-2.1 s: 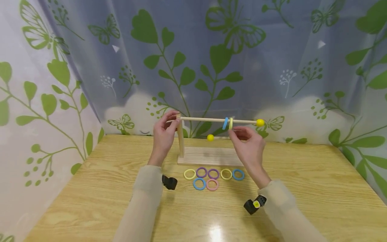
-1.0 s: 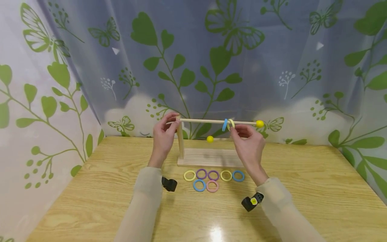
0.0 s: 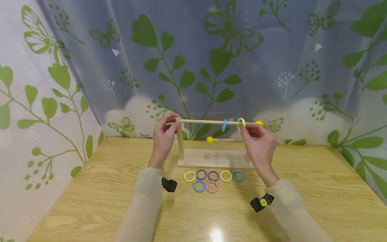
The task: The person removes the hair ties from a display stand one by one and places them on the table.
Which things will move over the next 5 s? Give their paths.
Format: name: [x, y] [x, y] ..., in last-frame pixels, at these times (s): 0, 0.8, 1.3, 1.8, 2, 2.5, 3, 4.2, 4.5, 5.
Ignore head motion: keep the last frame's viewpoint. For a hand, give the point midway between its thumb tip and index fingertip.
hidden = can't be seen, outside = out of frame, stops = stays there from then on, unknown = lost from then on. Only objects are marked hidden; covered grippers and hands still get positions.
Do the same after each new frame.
yellow hair tie: [241, 124] [252, 124] [257, 124] [261, 124] [263, 126] [265, 128] [266, 133] [253, 148] [250, 152] [242, 159]
right hand: [241, 126] [251, 127] [255, 126] [260, 125] [261, 126] [264, 129] [265, 133] [255, 147] [252, 150] [245, 157]

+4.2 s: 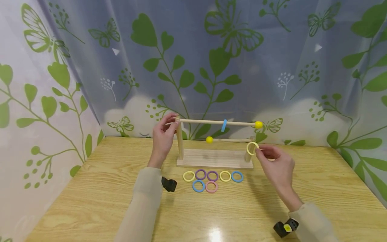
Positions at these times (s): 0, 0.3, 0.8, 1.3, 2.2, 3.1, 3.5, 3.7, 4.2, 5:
yellow hair tie: [253, 149] [249, 152] [242, 159] [236, 167] [229, 175] [225, 183] [224, 185] stops
right hand: [254, 147] [251, 150] [244, 157] [238, 163] [231, 170] [227, 177] [226, 178] [226, 180] [224, 182] [227, 176]

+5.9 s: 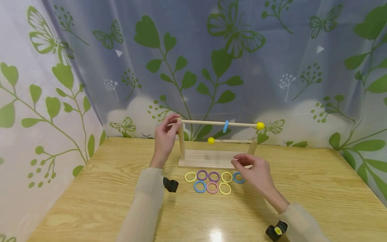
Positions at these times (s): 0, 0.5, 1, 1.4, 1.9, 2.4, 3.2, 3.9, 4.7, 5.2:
blue hair tie: [226, 126] [226, 126] [226, 126] [226, 126] [226, 126] [226, 126] [226, 125] [230, 124] [236, 125] [240, 125]
right hand: [231, 158] [232, 148] [230, 141] [228, 137] [226, 133] [223, 131] [225, 130] [230, 128] [236, 128] [240, 128]

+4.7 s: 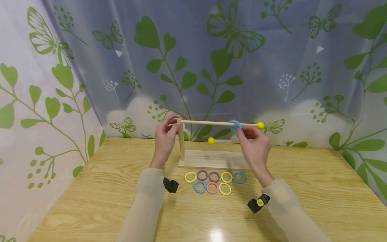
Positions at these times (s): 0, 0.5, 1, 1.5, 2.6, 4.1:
blue hair tie: [236, 125] [240, 125] [245, 125] [251, 125] [262, 125] [266, 147]
right hand: [236, 128] [240, 128] [245, 128] [250, 128] [260, 128] [266, 149]

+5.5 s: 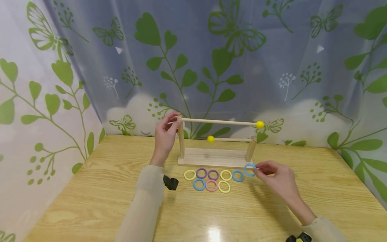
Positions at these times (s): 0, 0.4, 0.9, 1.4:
blue hair tie: [250, 170] [247, 174] [242, 181] [239, 186]
right hand: [251, 166] [248, 169] [244, 175] [240, 179]

